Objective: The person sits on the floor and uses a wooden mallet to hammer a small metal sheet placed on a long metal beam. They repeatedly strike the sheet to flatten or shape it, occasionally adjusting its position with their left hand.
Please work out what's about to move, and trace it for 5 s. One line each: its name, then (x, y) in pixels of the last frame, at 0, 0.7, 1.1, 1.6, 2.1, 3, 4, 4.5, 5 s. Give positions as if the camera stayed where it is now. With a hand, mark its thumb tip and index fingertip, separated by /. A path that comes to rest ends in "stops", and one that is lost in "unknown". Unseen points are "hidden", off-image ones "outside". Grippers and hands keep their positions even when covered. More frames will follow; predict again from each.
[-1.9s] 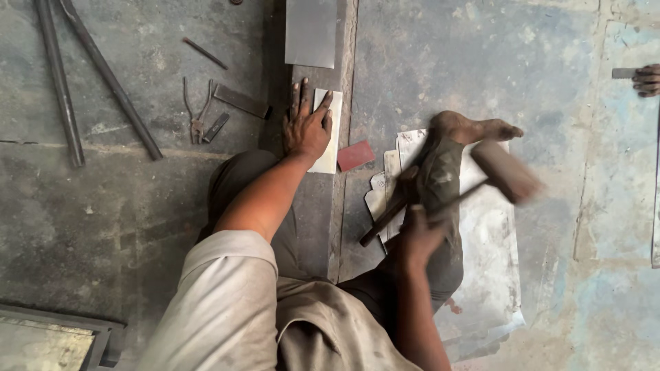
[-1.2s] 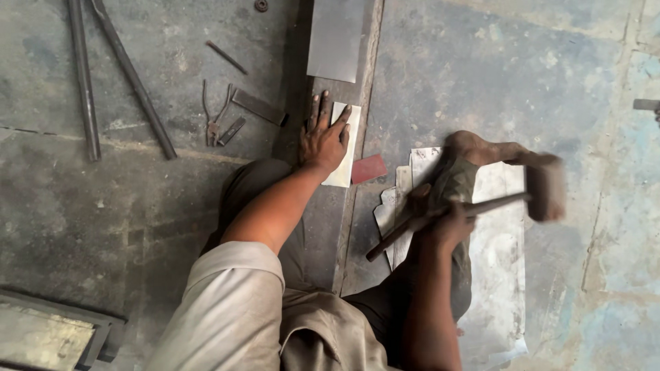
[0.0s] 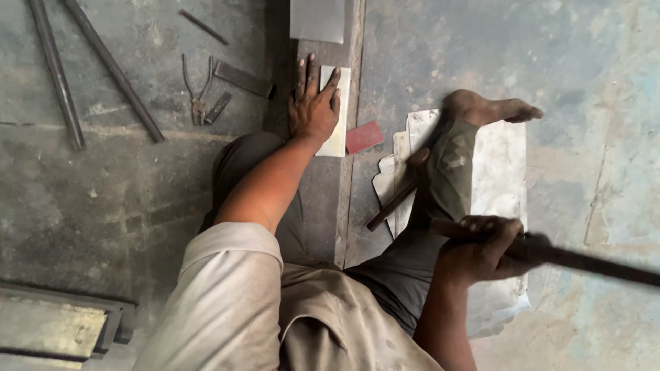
wooden mallet: (608, 268) (364, 180) (349, 178) (354, 177) (355, 180) stops
small metal sheet with folded edges: (334, 112) (333, 115) (315, 126) (304, 148) (306, 144) (311, 141) stops
left hand: (337, 96)/(340, 70) (341, 100)/(335, 77) (338, 134)/(322, 77) (317, 132)/(324, 108) (323, 148)/(311, 107) (325, 149)/(313, 114) (329, 150)/(313, 112) unknown
right hand: (505, 229)/(527, 235) (342, 199)/(338, 205) (321, 192)/(324, 189) (324, 189)/(349, 175) (326, 191)/(335, 189) (334, 202)/(366, 179) (327, 206)/(339, 205) stops

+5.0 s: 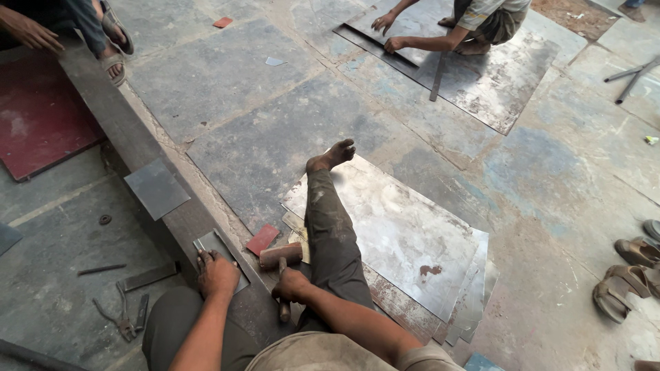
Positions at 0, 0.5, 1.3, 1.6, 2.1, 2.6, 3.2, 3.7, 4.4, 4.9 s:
right hand: (274, 295)/(286, 288) (273, 295)/(286, 285) (269, 293)/(282, 265) (263, 290)/(270, 275) (267, 286)/(275, 281) (270, 290)/(280, 274) (270, 288)/(279, 282) (269, 287)/(278, 282) (269, 287)/(278, 283) (262, 270)/(265, 275)

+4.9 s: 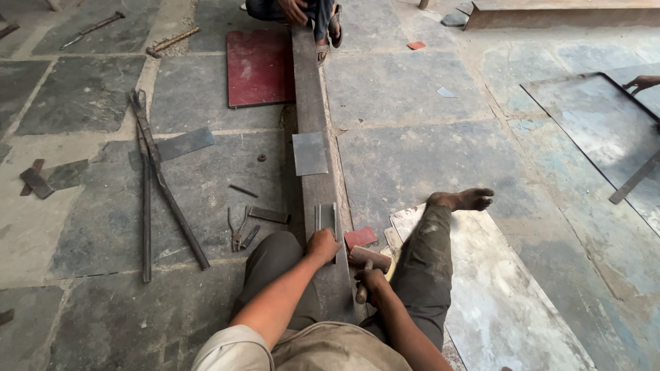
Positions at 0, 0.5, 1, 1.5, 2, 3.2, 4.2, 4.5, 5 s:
wooden mallet: (369, 265) (386, 214) (390, 241) (412, 214) (518, 241) (526, 219) (366, 227) (527, 247) (412, 181)
left hand: (344, 238)/(335, 234) (338, 228)/(333, 223) (342, 223)/(331, 217) (336, 248)/(333, 208) (329, 256)/(326, 213) (324, 254)/(324, 210) (316, 261)/(322, 217) (318, 271)/(319, 226) (324, 266)/(325, 223)
right hand: (353, 268)/(352, 273) (360, 263)/(371, 250) (359, 258)/(362, 263) (396, 261)/(395, 252) (506, 264)/(463, 254) (490, 264)/(469, 256) (372, 278)/(363, 293) (490, 269)/(462, 258) (396, 241)/(385, 253)

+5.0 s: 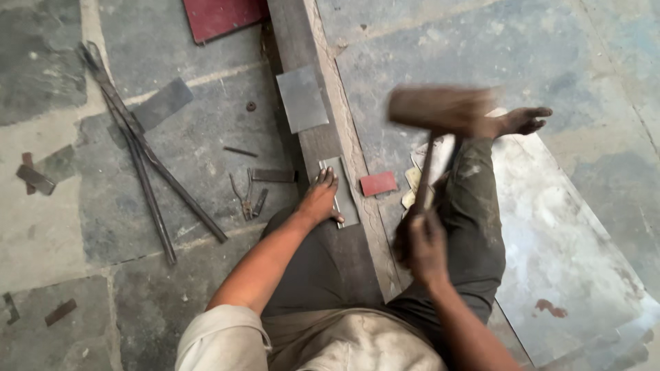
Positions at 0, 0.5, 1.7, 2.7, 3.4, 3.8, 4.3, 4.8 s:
wooden mallet: (435, 132) (378, 156) (619, 210) (427, 212) (359, 178) (423, 188) (356, 155) (341, 150)
small metal sheet with folded edges: (339, 192) (341, 194) (338, 190) (336, 179) (331, 176) (337, 185) stops
left hand: (341, 222)/(336, 175) (340, 224)/(340, 179) (336, 221)/(328, 164) (330, 212)/(324, 156) (330, 208)/(316, 154) (334, 217)/(321, 165) (330, 214)/(319, 162) (330, 212)/(318, 159)
right hand: (418, 215)/(406, 226) (379, 216)/(375, 229) (515, 237)/(527, 232) (382, 270)/(386, 265) (375, 234)/(376, 242) (398, 239)/(409, 214) (373, 215)/(381, 184) (366, 208)/(373, 176)

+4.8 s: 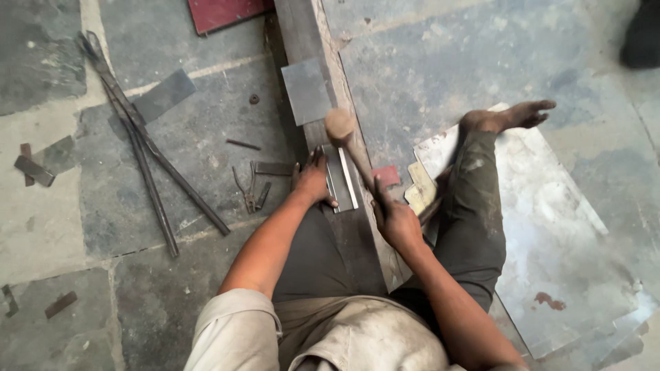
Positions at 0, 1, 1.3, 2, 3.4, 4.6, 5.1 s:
wooden mallet: (349, 143) (368, 173) (417, 210) (378, 187) (608, 173) outside (402, 30)
left hand: (335, 206)/(323, 153) (335, 198)/(323, 147) (334, 198)/(322, 148) (336, 197)/(321, 143) (336, 192)/(322, 148) stops
right hand: (372, 202)/(380, 170) (394, 237)/(396, 206) (413, 256)/(425, 225) (408, 244)/(412, 213) (477, 217)/(483, 192) (458, 168)/(464, 149) (407, 162)/(408, 150)

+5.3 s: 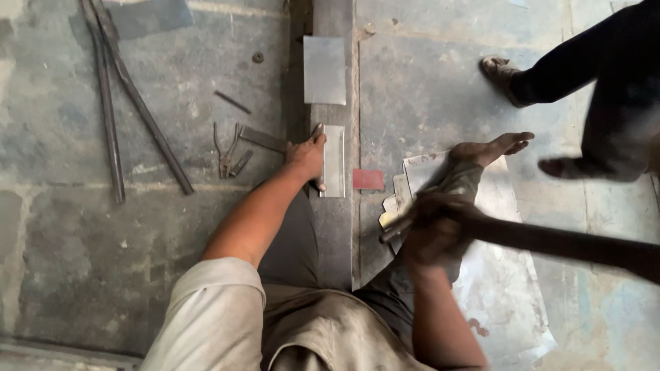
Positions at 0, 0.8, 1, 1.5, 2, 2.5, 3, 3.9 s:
wooden mallet: (588, 247) (388, 130) (627, 188) (546, 136) (515, 126) (435, 157) (368, 190) (389, 201)
small metal sheet with folded edges: (332, 161) (333, 159) (333, 160) (333, 158) (334, 157) (334, 157) (330, 157) (330, 120)
left hand: (321, 185)/(320, 140) (323, 162)/(324, 129) (321, 178)/(321, 138) (322, 183)/(321, 136) (322, 165)/(323, 131) (324, 170)/(324, 128) (322, 184)/(320, 133) (340, 134)/(335, 116)
right hand: (429, 219)/(431, 206) (378, 213)/(383, 214) (446, 239)/(447, 233) (426, 233)/(426, 230) (428, 242)/(428, 240) (398, 257)/(401, 250) (366, 268)/(377, 263) (373, 259)/(372, 261)

